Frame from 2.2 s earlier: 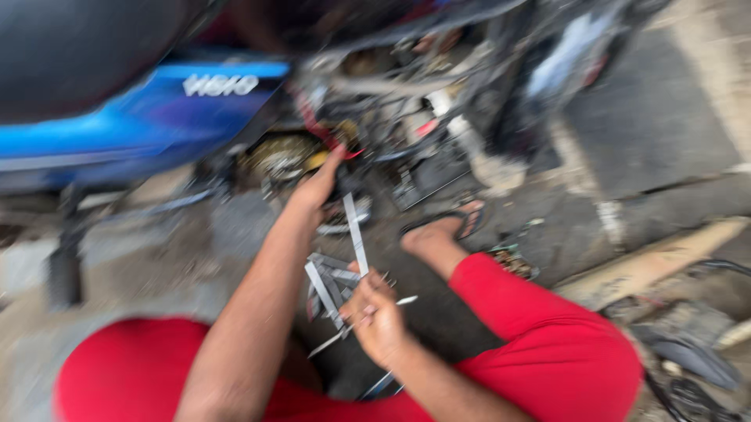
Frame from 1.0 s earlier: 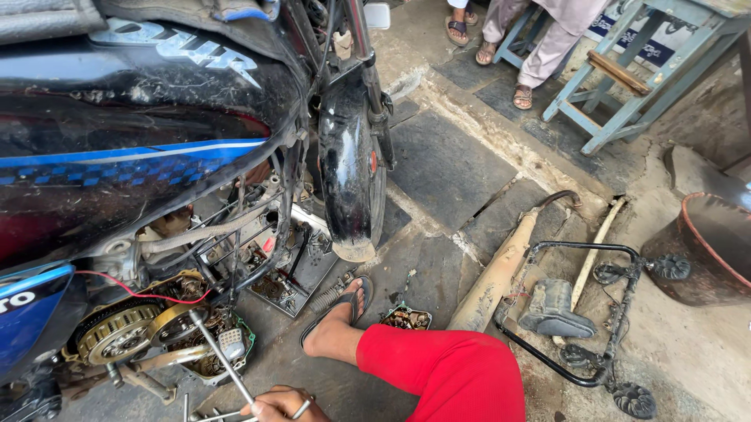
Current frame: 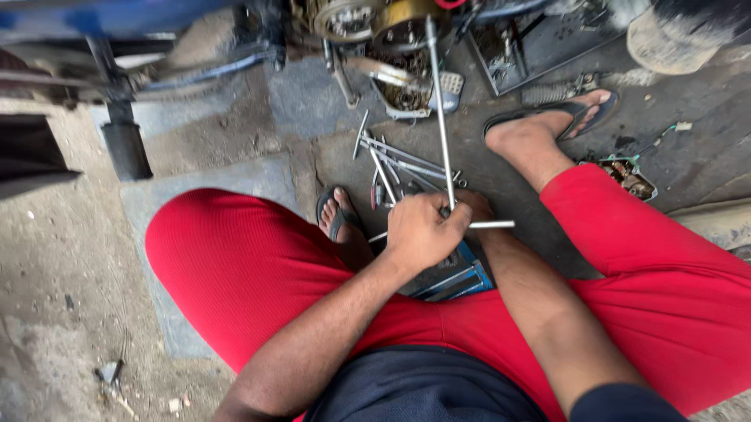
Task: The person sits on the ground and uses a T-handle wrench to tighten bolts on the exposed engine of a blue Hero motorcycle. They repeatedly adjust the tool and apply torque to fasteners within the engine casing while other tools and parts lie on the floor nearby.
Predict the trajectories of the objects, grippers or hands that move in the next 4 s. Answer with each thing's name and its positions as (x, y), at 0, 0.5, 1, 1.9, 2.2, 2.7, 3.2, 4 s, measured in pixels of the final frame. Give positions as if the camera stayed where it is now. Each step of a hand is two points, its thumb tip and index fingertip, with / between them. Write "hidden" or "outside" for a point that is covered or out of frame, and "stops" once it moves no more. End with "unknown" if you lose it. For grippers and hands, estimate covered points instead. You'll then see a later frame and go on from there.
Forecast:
steel T-handle wrench: (442, 129) (437, 117) (435, 121) (441, 115) (454, 82) (455, 220) (451, 211) (442, 189)
steel-handled hammer: hidden (583, 202) (598, 209) (549, 239) (407, 232) (493, 211) hidden hidden
left hand: (464, 207)/(457, 214) (456, 202)/(442, 210) (455, 200)/(447, 212) (471, 193)/(465, 214) (463, 172)/(463, 179) (466, 210)/(460, 200) (428, 238)/(429, 197) (364, 304)/(393, 296)
right hand: (457, 191)/(453, 187) (692, 183)/(617, 207) (725, 191)/(666, 225) (585, 187)/(592, 210) (395, 215)/(388, 226) (467, 171)/(467, 179) (415, 181)/(426, 181) (456, 199)/(441, 176)

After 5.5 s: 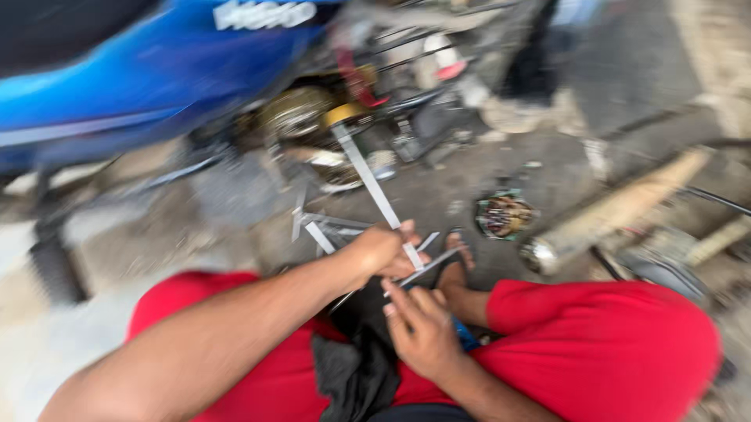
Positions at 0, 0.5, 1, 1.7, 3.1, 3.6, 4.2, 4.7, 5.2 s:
steel T-handle wrench: (378, 197) (376, 196) (425, 266) (376, 193) (376, 197) (374, 200) (371, 201) (377, 196) (371, 202)
right hand: (398, 301)/(395, 277) (425, 280)/(421, 250) (413, 279)/(406, 278) (385, 303)/(379, 276) (398, 312)/(390, 272) (388, 315)/(372, 299) (400, 272)/(403, 247) (386, 237)/(386, 241) (380, 231)/(373, 236)

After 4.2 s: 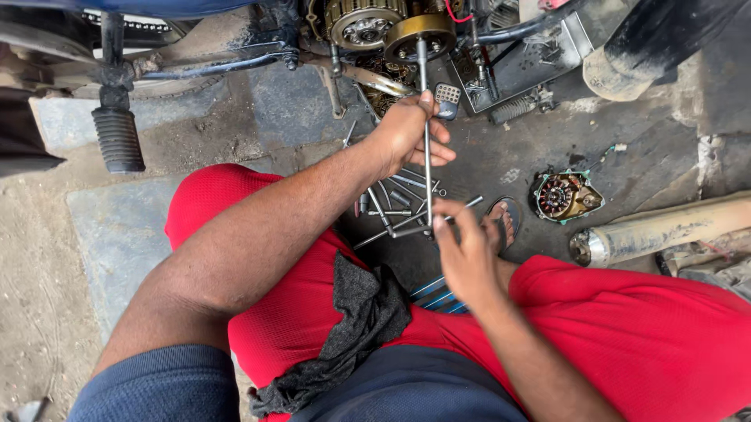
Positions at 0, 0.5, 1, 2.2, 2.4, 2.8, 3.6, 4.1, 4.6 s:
steel T-handle wrench: (426, 138) (434, 135) (426, 140) (413, 143) (408, 141) (408, 148) (409, 144) (415, 139) (428, 142)
left hand: (426, 90)/(440, 112) (413, 46)/(423, 58) (404, 43)/(424, 52) (416, 81)/(407, 100) (413, 81)/(409, 97) (410, 54)/(402, 85) (408, 60)/(421, 78) (419, 84)/(429, 108) (423, 74)/(436, 96)
right hand: (438, 219)/(449, 194) (433, 181)/(432, 186) (428, 171)/(420, 176) (410, 165)/(397, 162) (406, 165)/(395, 165) (403, 168)/(402, 167) (401, 193)/(399, 201) (409, 205)/(413, 222) (442, 219)/(450, 213)

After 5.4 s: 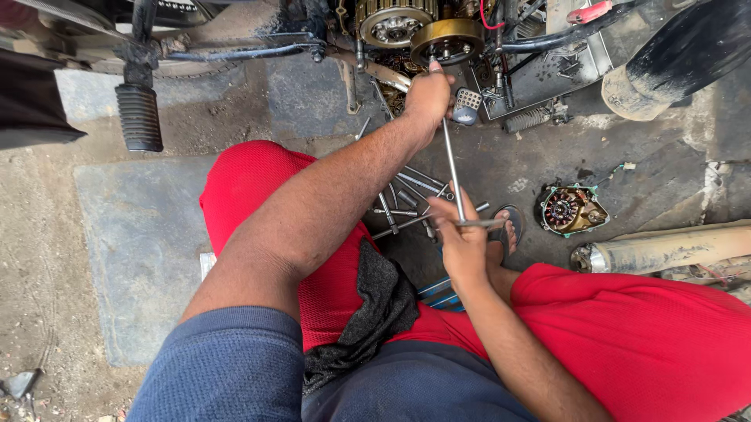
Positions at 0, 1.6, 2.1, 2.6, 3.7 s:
steel T-handle wrench: (448, 143) hidden (425, 100) hidden (414, 138)
left hand: (437, 58)/(456, 84) (431, 140)/(427, 131) (423, 129)/(417, 125) (394, 156)/(394, 147) (413, 60)/(426, 71)

